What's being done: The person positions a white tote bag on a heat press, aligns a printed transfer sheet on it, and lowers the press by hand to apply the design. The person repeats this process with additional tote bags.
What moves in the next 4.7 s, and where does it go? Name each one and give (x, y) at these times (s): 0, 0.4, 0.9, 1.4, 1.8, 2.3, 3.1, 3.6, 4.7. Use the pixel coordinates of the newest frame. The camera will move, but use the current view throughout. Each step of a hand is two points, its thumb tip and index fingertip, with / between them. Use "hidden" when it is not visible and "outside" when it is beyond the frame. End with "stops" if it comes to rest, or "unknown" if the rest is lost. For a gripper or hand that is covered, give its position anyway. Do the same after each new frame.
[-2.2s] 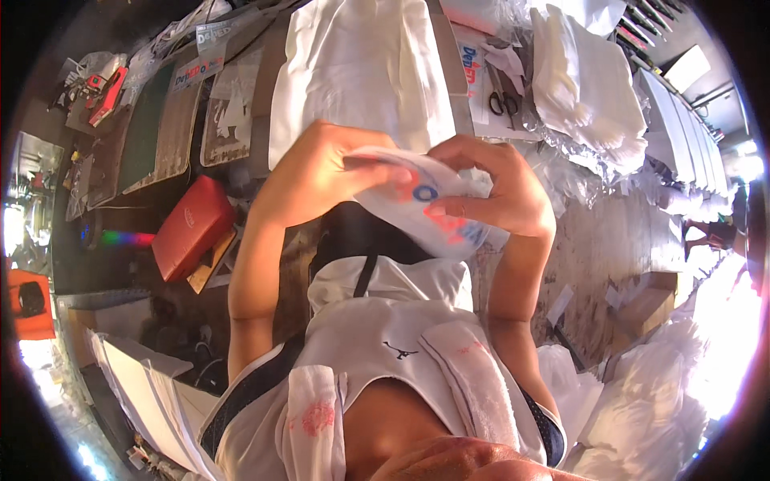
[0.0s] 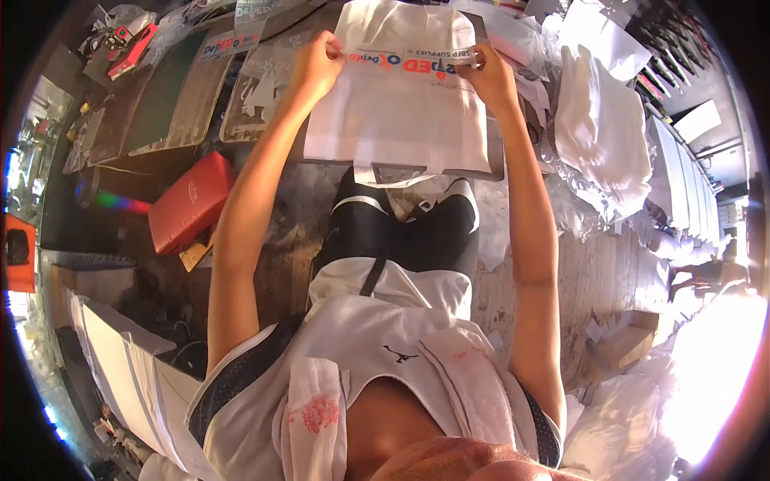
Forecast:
red heat press lid with handle: hidden hidden hidden outside outside (408, 44) (386, 99) (395, 82) (397, 73)
left hand: (341, 55)/(336, 47) (345, 57)/(339, 44) (343, 57)/(338, 47) outside outside outside (410, 71)/(414, 34) (406, 88)/(403, 82) (444, 65)/(436, 68)
right hand: (457, 68)/(470, 53) (462, 68)/(477, 50) (465, 81)/(471, 64) (498, 172)/(498, 150) (539, 226)/(541, 213) (516, 292)/(506, 271) (421, 91)/(428, 83) (404, 147)/(409, 120) (387, 91)/(391, 84)

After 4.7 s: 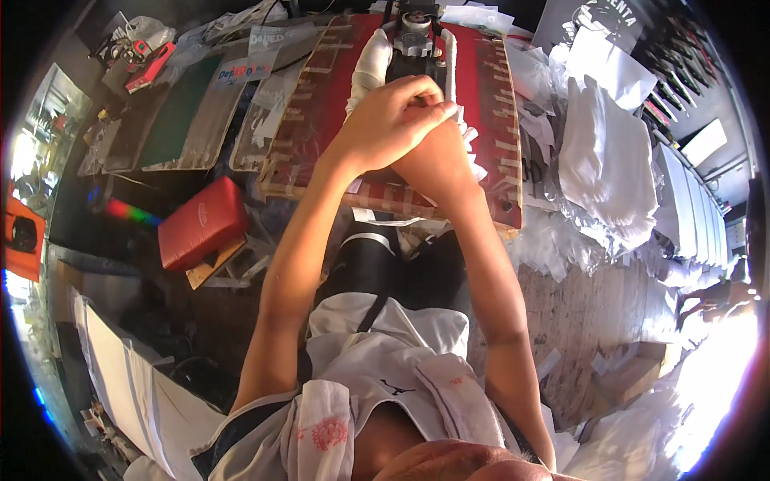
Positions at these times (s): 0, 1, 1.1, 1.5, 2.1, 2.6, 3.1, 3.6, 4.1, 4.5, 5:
left hand: (442, 106)/(436, 109) (433, 107)/(430, 118) (434, 108)/(430, 117) (432, 107)/(430, 117) (430, 108)/(429, 118) (432, 108)/(431, 118) (434, 112)/(431, 114) (383, 200)/(394, 147) (387, 183)/(387, 155) (376, 195)/(391, 153) (378, 199)/(388, 159)
right hand: (387, 132)/(391, 124) (391, 146)/(398, 139) (391, 145)/(397, 139) (392, 147)/(399, 141) (390, 148)/(398, 140) (394, 146)/(401, 141) (392, 153)/(397, 137) (403, 199)/(404, 159) (386, 205)/(416, 172) (390, 205)/(416, 176) (393, 199)/(405, 165)

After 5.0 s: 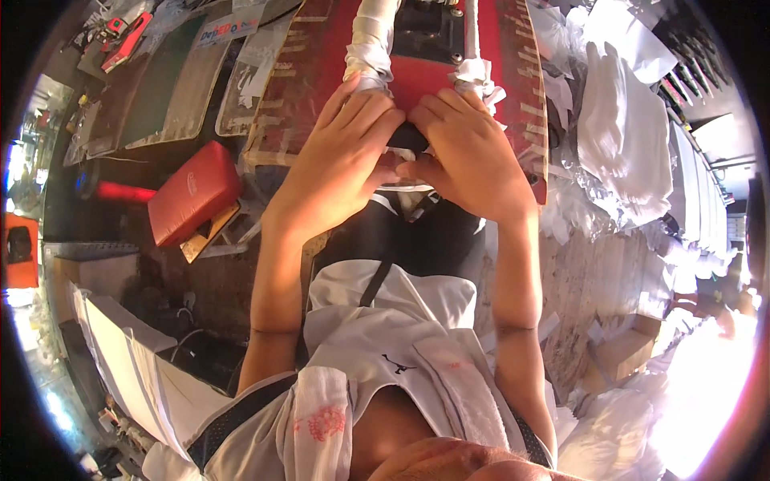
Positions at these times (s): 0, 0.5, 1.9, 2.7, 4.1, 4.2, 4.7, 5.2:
red heat press lid with handle: (407, 70) (418, 76) (413, 74) (407, 74) (415, 24) stops
left hand: (386, 165)/(399, 119) (406, 131)/(395, 114) (407, 121)/(398, 113) (411, 154)/(398, 122) (371, 189)/(371, 140) (371, 189)/(370, 141) (371, 183)/(371, 138) (324, 64)/(328, 58)
right hand: (403, 165)/(417, 126) (394, 150)/(414, 131) (400, 147)/(415, 126) (404, 164)/(418, 124) (461, 199)/(469, 163) (462, 198)/(470, 164) (471, 178)/(470, 158) (343, 61)/(361, 49)

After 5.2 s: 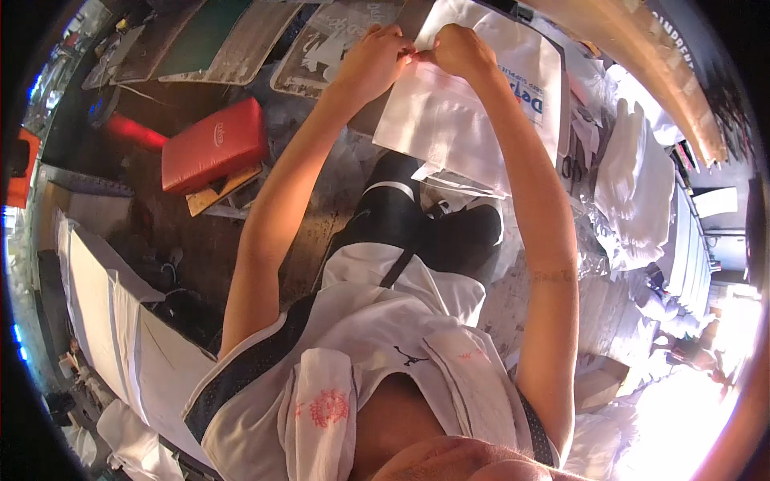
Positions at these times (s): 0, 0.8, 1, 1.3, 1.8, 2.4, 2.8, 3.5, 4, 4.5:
printed transfer sheet: (472, 79) (493, 77) (502, 80) (528, 97) (571, 138) (555, 240) (555, 248) (528, 230) (519, 229) hidden
left hand: (408, 53)/(412, 49) (405, 58)/(410, 52) (405, 58)/(410, 50) (402, 58)/(408, 49) (395, 58)/(400, 49) (472, 93)/(487, 88) (446, 58)/(481, 57) (421, 51)/(443, 42) (410, 52)/(448, 44) (511, 202)/(536, 167)
right hand: (423, 56)/(439, 51) (478, 65)/(482, 71) (511, 79)/(510, 85) (562, 117)/(559, 120) (611, 185)/(607, 186) (601, 258)/(598, 259) (576, 251)/(573, 252) (548, 236)/(546, 239) (533, 232)/(532, 234) (520, 225)/(519, 220)

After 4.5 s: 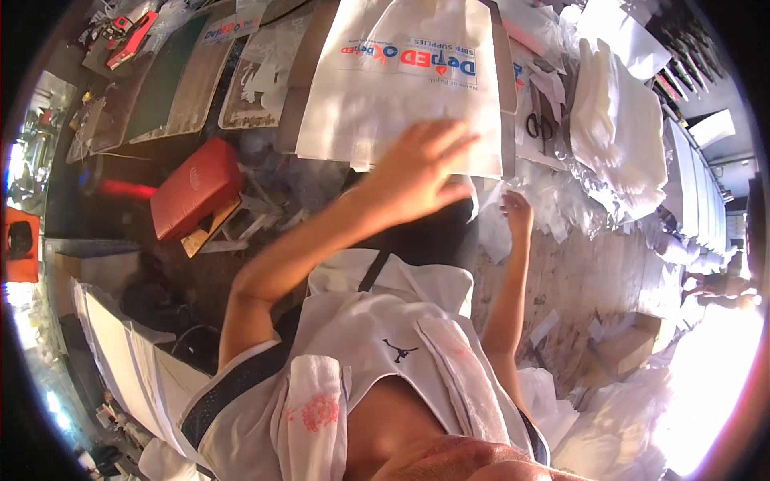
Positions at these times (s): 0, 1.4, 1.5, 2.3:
white tote bag: (403, 79) (445, 169) (456, 174) (512, 461)
left hand: (462, 180)/(478, 134) (329, 187)/(332, 172) (335, 187)/(338, 171) (537, 415)/(537, 407)
right hand: (505, 198)/(504, 193) (577, 194)/(574, 179) (584, 204)/(584, 184) outside

